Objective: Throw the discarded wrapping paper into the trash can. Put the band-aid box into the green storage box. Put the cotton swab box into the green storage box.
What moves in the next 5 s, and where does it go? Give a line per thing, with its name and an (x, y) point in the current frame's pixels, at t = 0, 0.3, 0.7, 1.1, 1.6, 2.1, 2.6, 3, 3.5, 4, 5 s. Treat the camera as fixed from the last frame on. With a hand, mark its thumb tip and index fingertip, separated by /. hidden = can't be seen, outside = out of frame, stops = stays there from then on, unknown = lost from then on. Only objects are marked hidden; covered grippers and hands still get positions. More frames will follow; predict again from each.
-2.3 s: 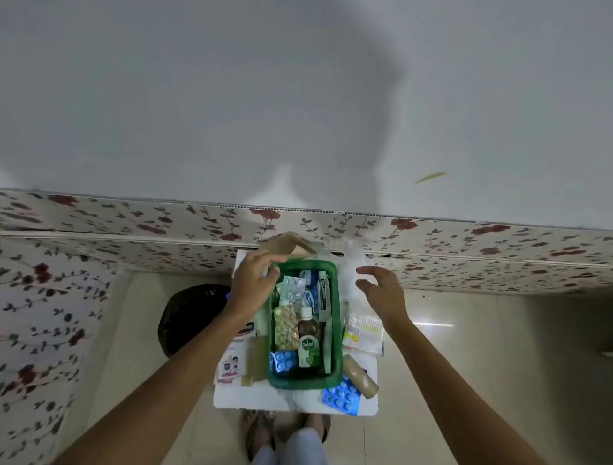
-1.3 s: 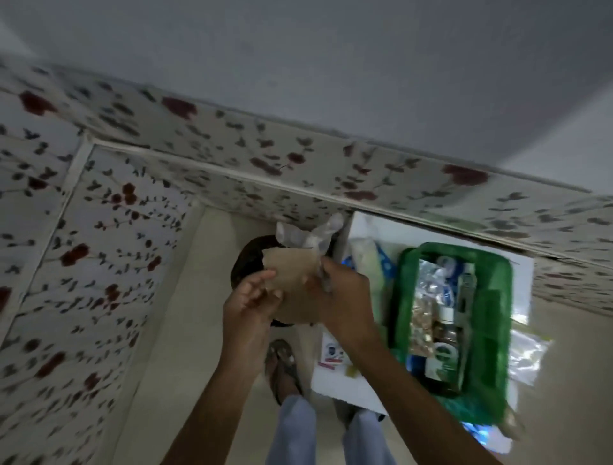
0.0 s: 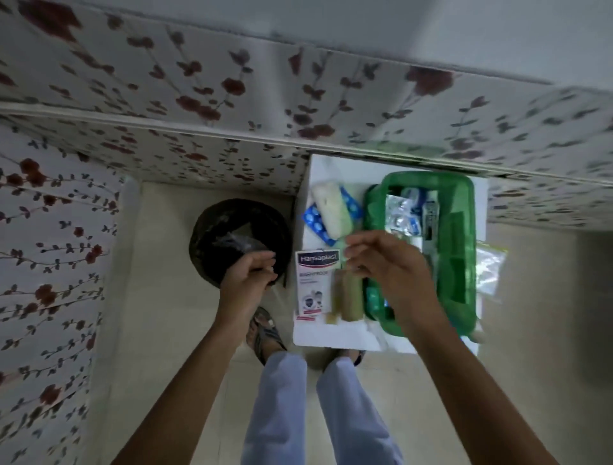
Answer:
Hansaplast band-aid packs: (318, 284) (323, 284) (308, 289) (257, 290) (271, 258) (413, 228) (399, 238) (395, 222) stops
brown bandage roll: (351, 293) (351, 293) (351, 293) (366, 283) (394, 265) (489, 220) stops
yellow-topped cotton swab packet: (488, 268) (488, 268) (488, 268) (488, 268) (488, 268) (488, 268) (488, 268) (488, 268) (476, 263) (531, 269) (500, 286)
white gauze roll: (331, 209) (331, 209) (331, 209) (331, 209) (331, 209) (331, 209) (331, 209) (331, 209) (331, 209) (328, 203) (416, 242)
blue blister pack: (331, 216) (331, 216) (331, 216) (331, 216) (331, 216) (331, 216) (331, 216) (331, 216) (331, 216) (344, 211) (452, 268)
left hand: (269, 269)/(274, 255) (329, 273)/(320, 269) (306, 275)/(293, 266) (255, 282)/(245, 266) (269, 249)/(266, 230) (428, 208)/(430, 178) (400, 227)/(418, 187) (394, 264)/(428, 219) (403, 244)/(431, 217) (358, 215)/(309, 208) (445, 266)/(425, 227)
right hand: (355, 251)/(344, 246) (440, 252)/(433, 250) (417, 263)/(407, 260) (342, 306)/(344, 284) (397, 280)/(410, 246) (499, 269)/(503, 243) (514, 271)/(514, 254) (527, 282)/(524, 263) (461, 264)/(510, 253) (511, 273)/(538, 251) (501, 260)/(489, 247)

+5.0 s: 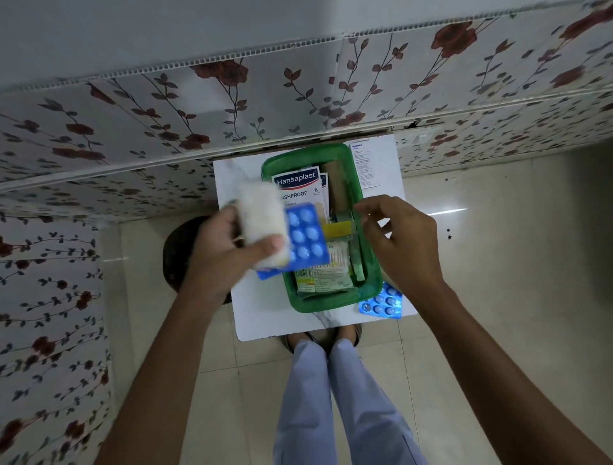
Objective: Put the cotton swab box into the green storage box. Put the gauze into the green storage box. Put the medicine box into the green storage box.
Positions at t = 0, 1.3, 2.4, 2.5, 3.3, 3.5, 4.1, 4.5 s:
white gauze roll: (262, 224) (298, 193) stops
blue blister pack: (298, 240) (324, 275) stops
white medicine box: (364, 164) (354, 160) (330, 186) stops
blue blister pack: (382, 302) (382, 302) (382, 302) (382, 302) (393, 312) (427, 306) (289, 205) (301, 204)
brown bandage roll: (400, 278) (400, 278) (400, 278) (399, 278) (419, 284) (476, 265) (373, 218) (369, 230)
left hand: (285, 240)/(268, 208) (295, 202)/(270, 181) (299, 219)/(304, 203) (323, 241)/(330, 229) (387, 318)/(386, 321) (406, 305)/(404, 312) (306, 234)/(304, 257) (302, 236)/(284, 189)
right hand: (369, 216)/(355, 207) (356, 186)/(357, 135) (402, 251)/(401, 229) (405, 284)/(405, 257) (411, 299)/(422, 282) (454, 272)/(468, 260) (356, 231)/(373, 205) (351, 232)/(371, 189)

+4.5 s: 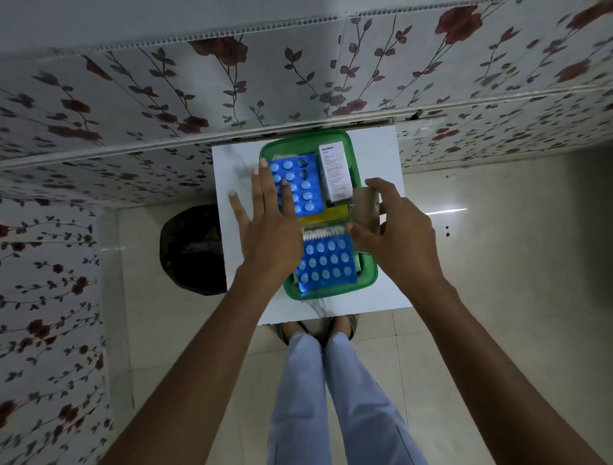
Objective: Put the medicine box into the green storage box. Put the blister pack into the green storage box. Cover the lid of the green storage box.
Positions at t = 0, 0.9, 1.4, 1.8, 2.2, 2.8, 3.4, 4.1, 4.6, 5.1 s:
blue blister pack: (297, 186) (273, 193) (273, 193) (273, 193) (273, 193) hidden hidden hidden hidden hidden
brown bandage roll: (365, 214) (341, 242) (341, 242) (341, 242) hidden hidden hidden hidden hidden hidden
green storage box: (319, 215) (319, 215) (296, 211) (300, 216) (304, 227) (306, 228) (305, 225) (311, 223) (312, 219) (312, 210)
green lid with yellow label: hidden hidden (349, 202) (343, 164) (340, 213) (306, 221) (305, 220) (312, 220) (312, 216) (312, 207)
left hand: (299, 224)/(282, 174) (270, 200)/(250, 174) (243, 205)/(249, 210) (249, 209)/(255, 213) (258, 201)/(250, 188) (273, 195)/(268, 178) (275, 206)/(268, 205) (246, 161)/(250, 159) (279, 224)/(269, 226) (293, 271)/(279, 265)
right hand: (347, 219)/(370, 176) (379, 204)/(384, 190) (362, 217)/(363, 211) (352, 199)/(372, 192) (318, 217)/(349, 196) (304, 232)/(349, 173) (318, 223)/(348, 172) (322, 126)/(322, 135) (347, 218)/(355, 208) (351, 264)/(362, 235)

